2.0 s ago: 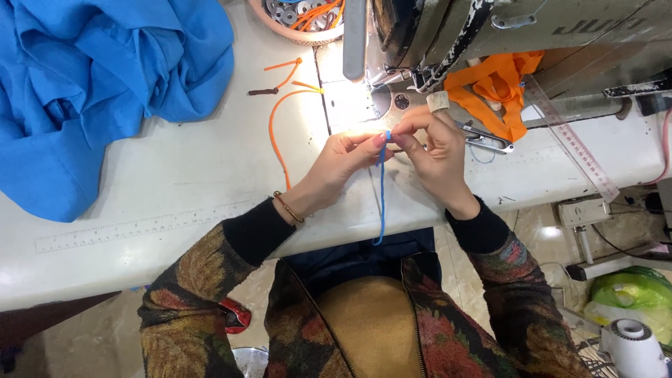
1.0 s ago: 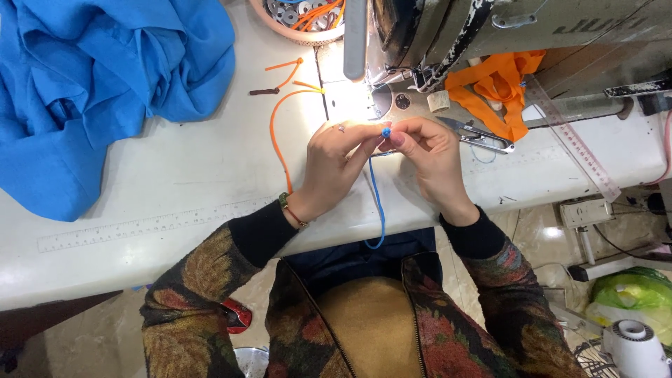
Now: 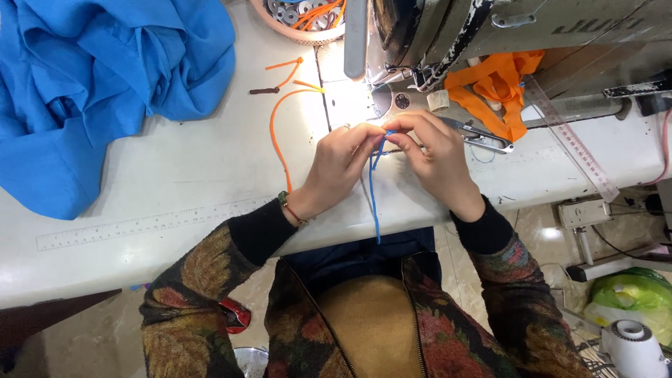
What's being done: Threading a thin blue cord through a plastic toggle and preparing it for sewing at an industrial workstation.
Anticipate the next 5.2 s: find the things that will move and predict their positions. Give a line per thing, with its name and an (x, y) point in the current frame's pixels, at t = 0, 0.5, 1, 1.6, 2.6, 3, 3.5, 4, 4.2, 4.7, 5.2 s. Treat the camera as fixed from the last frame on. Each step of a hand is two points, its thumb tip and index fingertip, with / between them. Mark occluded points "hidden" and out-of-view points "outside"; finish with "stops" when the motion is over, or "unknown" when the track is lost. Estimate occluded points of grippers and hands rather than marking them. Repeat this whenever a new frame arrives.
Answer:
blue cord with knotted end: (371, 171) (369, 172) (369, 173) (366, 177) (368, 176) (373, 176) (377, 175) (380, 172) (369, 177) (373, 173) (355, 179)
left hand: (377, 141)/(385, 136) (386, 142)/(392, 135) (389, 142)/(390, 129) (386, 146)/(393, 148) (389, 144)/(395, 139) (388, 142)/(395, 134) (386, 144)/(388, 135) (385, 145)/(389, 138) (386, 145)/(390, 150) (389, 138)/(396, 141) (388, 139)/(393, 133)
right hand: (388, 132)/(387, 124) (391, 136)/(390, 130) (385, 141)/(397, 126) (391, 144)/(394, 140) (394, 139)/(394, 136) (389, 145)/(393, 123) (386, 146)/(391, 130) (389, 142)/(394, 136) (391, 140)/(392, 137) (390, 144)/(395, 125) (381, 145)/(387, 128)

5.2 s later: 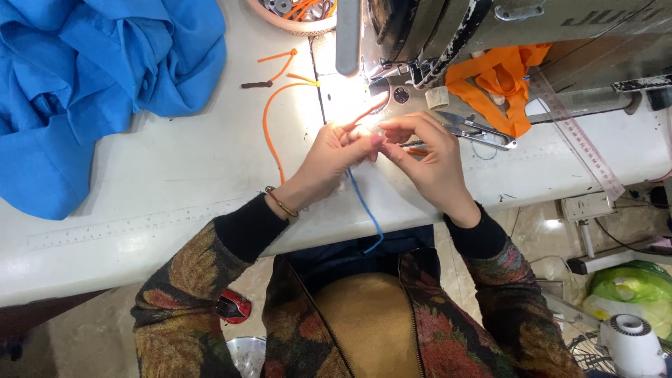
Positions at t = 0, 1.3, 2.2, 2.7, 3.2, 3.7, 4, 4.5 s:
blue cord with knotted end: (352, 177) (385, 173) (361, 148) (358, 140) (359, 140) (356, 138) (350, 136) (335, 85)
metal thread snips: (479, 130) (479, 130) (470, 126) (474, 127) (395, 117) (370, 120) (361, 119) (351, 105)
left hand: (386, 136)/(391, 130) (387, 142)/(397, 138) (353, 99)/(360, 98) (349, 93)/(360, 85) (350, 94)/(358, 83) (350, 94)/(358, 83) (345, 92)/(353, 81) (334, 68)/(332, 67)
right hand: (378, 142)/(385, 125) (392, 138)/(395, 129) (458, 123)/(459, 106) (466, 125)/(468, 121) (385, 123)/(414, 126) (357, 125)/(375, 116) (348, 124)/(372, 118) (342, 105)/(350, 97)

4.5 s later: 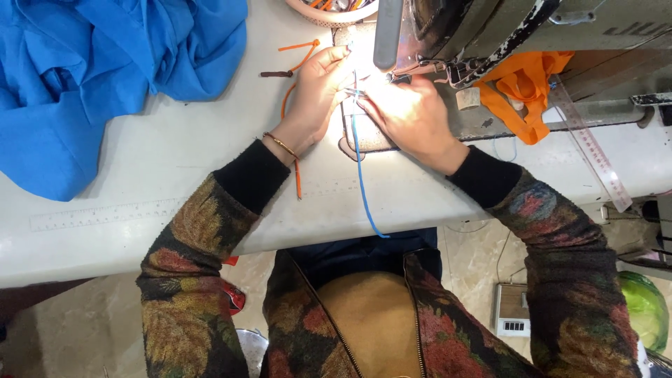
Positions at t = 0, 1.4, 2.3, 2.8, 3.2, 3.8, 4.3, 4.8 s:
blue cord with knotted end: (354, 77) (375, 114) (382, 112) (376, 119) (378, 119) (375, 116) (377, 119) (375, 111)
left hand: (354, 59)/(352, 58) (374, 117)/(377, 116) (379, 119)/(380, 122) (375, 115)/(376, 123) (375, 115)/(378, 125) (376, 116)/(375, 122) (378, 122)/(377, 124) (379, 119)/(376, 113)
right hand: (360, 98)/(367, 90) (385, 116)/(387, 111) (386, 116)/(391, 113) (381, 120)/(382, 115) (382, 123)/(385, 119) (380, 124)/(385, 113) (381, 122)/(382, 116) (382, 117)/(384, 107)

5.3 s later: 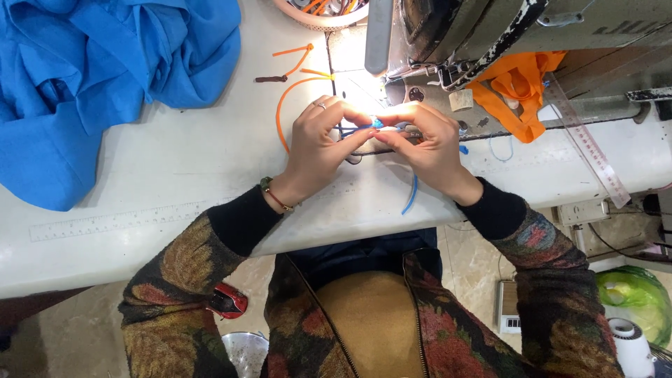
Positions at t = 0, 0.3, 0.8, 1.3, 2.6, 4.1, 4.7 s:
blue cord with knotted end: (372, 125) (374, 124) (380, 125) (378, 125) (378, 147) (359, 187) (360, 175)
left hand: (373, 128)/(368, 123) (375, 133)/(372, 125) (377, 130)/(378, 131) (373, 123)/(373, 131) (380, 145)/(385, 139) (368, 179)/(361, 166) (359, 176)/(364, 167)
right hand: (377, 131)/(382, 119) (375, 128)/(380, 117) (385, 126)/(388, 121) (379, 132)/(380, 113) (383, 174)/(393, 141) (378, 174)/(373, 173) (366, 167)/(368, 165)

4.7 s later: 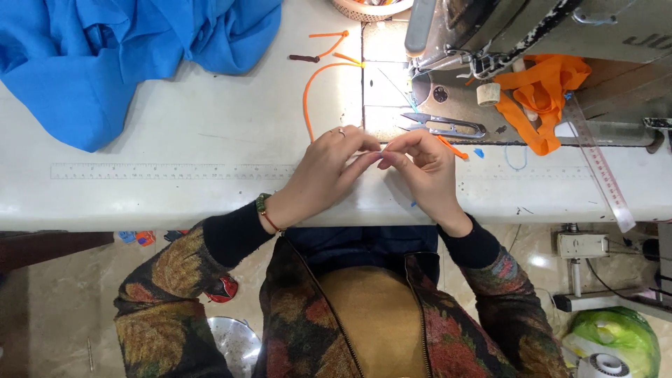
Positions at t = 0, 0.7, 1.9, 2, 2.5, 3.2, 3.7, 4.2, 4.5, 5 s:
blue cord with knotted end: (379, 153) (268, 56) (257, 66) stops
metal thread snips: (443, 125) (440, 125) (438, 121) (436, 114) (432, 116) (418, 103) (414, 106) (404, 107) (396, 108) (389, 110)
long orange cord: (304, 103) (304, 103) (348, 146) (349, 143) (347, 139) (350, 144) (344, 144) (343, 142) (342, 146) (342, 151)
left hand: (377, 157)/(382, 149) (316, 105)/(299, 89) (355, 84)/(354, 89) (355, 82)/(348, 87) (379, 93)/(377, 86) (395, 111)/(394, 103) (382, 83)/(385, 83) (370, 73)/(373, 77) (373, 79)/(374, 82) (372, 78)/(374, 83)
right hand: (384, 151)/(386, 149) (433, 137)/(434, 125) (440, 127)/(439, 112) (442, 120)/(439, 110) (415, 130)/(432, 118) (389, 108)/(388, 123) (390, 105)/(398, 104) (395, 106)/(410, 105) (388, 110)/(403, 104) (382, 114)/(405, 116)

